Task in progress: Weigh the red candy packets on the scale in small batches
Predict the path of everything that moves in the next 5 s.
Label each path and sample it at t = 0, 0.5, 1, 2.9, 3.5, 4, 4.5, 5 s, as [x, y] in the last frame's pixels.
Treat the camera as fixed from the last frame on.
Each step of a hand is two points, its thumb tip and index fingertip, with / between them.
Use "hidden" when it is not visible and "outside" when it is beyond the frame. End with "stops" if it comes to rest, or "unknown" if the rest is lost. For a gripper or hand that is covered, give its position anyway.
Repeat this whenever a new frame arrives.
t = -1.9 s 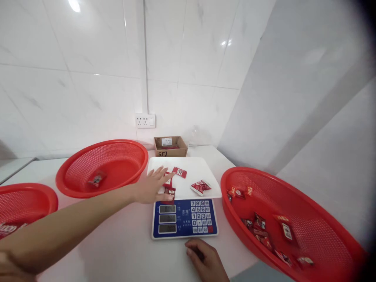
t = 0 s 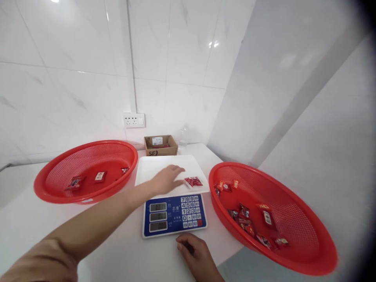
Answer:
large red and white candy packet: [193, 182] [190, 188] [175, 215] [83, 187] stops
handful of red and orange candy packets: hidden hidden hidden hidden hidden [226, 192] [200, 170] [172, 175]
left hand: [182, 180]/[184, 171] [184, 194]/[189, 179] [165, 206]/[172, 205] [126, 168]/[129, 162] [129, 172]/[134, 166] [129, 172]/[134, 167] [130, 173]/[135, 169] [125, 171]/[131, 166]
right hand: [179, 243]/[175, 245] [181, 238]/[180, 227] [180, 207]/[178, 219] unknown

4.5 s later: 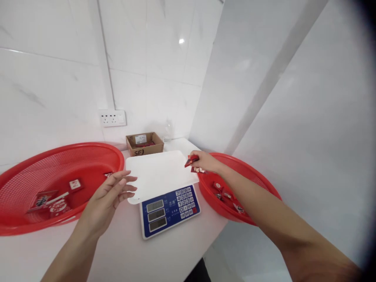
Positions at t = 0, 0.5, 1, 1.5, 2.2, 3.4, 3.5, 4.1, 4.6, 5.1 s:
handful of red and orange candy packets: [194, 164] [169, 172] [166, 176] stops
red and black candy packet: hidden hidden hidden hidden hidden [217, 191] [218, 192] [202, 164] [182, 168] [180, 169]
right hand: [192, 166]/[189, 162] [169, 174]/[163, 165] [171, 165]/[170, 160] [176, 160]/[173, 157] [172, 163]/[172, 160] [218, 192]/[217, 193] [218, 191]/[217, 196] [197, 171]/[197, 167] [184, 174]/[179, 169] [172, 171]/[162, 167]

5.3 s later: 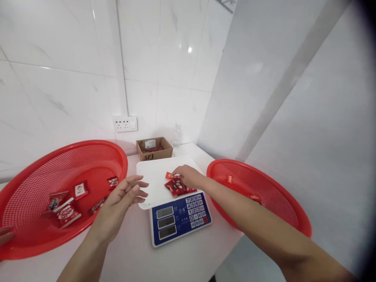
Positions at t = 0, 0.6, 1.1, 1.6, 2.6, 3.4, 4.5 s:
red plastic basket with sticker: hidden hidden [33, 208] [33, 208] [33, 208] [42, 210] [68, 202]
red and black candy packet: [188, 175] [185, 176] [187, 178] [179, 177] [190, 177] stops
left hand: [138, 185]/[141, 177] [139, 185]/[143, 179] [139, 185]/[143, 179] [139, 185]/[143, 179] [140, 187]/[144, 180] [109, 200]/[104, 186] [184, 187]/[176, 171]
right hand: [182, 176]/[171, 175] [186, 181]/[180, 173] [184, 184]/[182, 177] [181, 179]/[172, 173] [195, 174]/[183, 171] [189, 260]/[181, 256] [189, 259]/[182, 257]

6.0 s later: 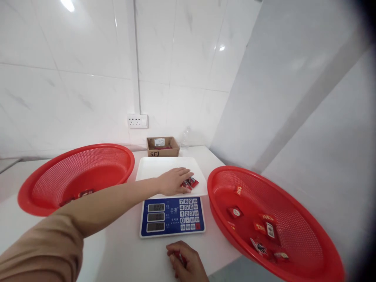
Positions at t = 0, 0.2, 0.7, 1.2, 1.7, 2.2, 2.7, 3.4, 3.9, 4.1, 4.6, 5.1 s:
red plastic basket: [270, 225] [270, 225] [270, 225] [270, 225] [270, 225] [257, 212] [263, 167] [194, 139] [241, 136] [283, 177] [250, 214] [250, 214]
red and black candy packet: [190, 183] [189, 184] [135, 161] hidden hidden hidden hidden hidden hidden hidden hidden hidden
small red candy packet with pale label: [181, 258] [180, 259] [180, 259] [193, 204] [172, 180] [172, 180] [172, 180] [172, 180] hidden hidden hidden hidden
pile of assorted red candy packets: [261, 233] [261, 233] [261, 233] [261, 233] [261, 233] [261, 233] [261, 172] [184, 163] [170, 176] stops
left hand: [190, 192]/[192, 175] [194, 190]/[193, 180] [141, 164]/[138, 165] [122, 192]/[126, 177] [153, 194]/[155, 178] [149, 193]/[152, 178] stops
right hand: [167, 256]/[164, 251] [168, 256]/[164, 252] [169, 257]/[163, 253] [183, 204]/[180, 191] [196, 215]/[193, 204] [257, 238]/[254, 239] [271, 209]/[273, 215] [201, 181]/[204, 192] [230, 187]/[232, 197] [253, 211]/[250, 214] [224, 230]/[220, 227] [163, 189]/[162, 179]

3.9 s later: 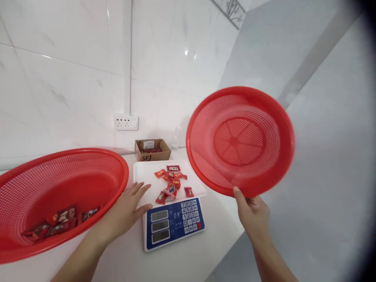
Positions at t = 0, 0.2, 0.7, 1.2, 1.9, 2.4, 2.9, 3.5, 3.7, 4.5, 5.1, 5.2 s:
red plastic basket: [240, 142] [272, 175] [250, 207] stops
pile of assorted red candy packets: [172, 181] [172, 181] [172, 181] [172, 179] [174, 181] [173, 182] [173, 182] [170, 182] [171, 182] [171, 189] [172, 184] [174, 183]
small orange-red candy packet: hidden hidden hidden [183, 177] [179, 175] [198, 167] [207, 176] [219, 187] stops
right hand: [235, 187]/[234, 195] [253, 205]/[248, 208] [229, 226]/[223, 223] [167, 195]/[163, 185] [177, 178]/[177, 171] [199, 169]/[195, 167] [200, 188]/[194, 181] [174, 181]/[166, 175] [178, 179]/[169, 177] [156, 179]/[156, 176] [178, 187]/[171, 181] [183, 188]/[179, 179]

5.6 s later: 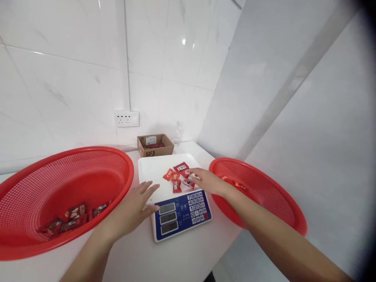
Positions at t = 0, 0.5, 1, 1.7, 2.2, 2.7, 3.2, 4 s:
small red candy packet with white print: hidden hidden hidden hidden [202, 177] [227, 241] [205, 258] [200, 248]
left hand: [158, 205]/[158, 185] [158, 205]/[158, 185] [158, 206]/[158, 186] [158, 206]/[159, 187] [157, 200]/[158, 183] [169, 214]/[172, 203] [205, 266]/[203, 257] [210, 267]/[191, 257]
right hand: [190, 178]/[186, 171] [195, 181]/[187, 176] [189, 182]/[183, 183] [189, 170]/[181, 166] [202, 171]/[195, 169] [222, 213]/[220, 214] [211, 227]/[195, 225] [203, 244]/[203, 267]

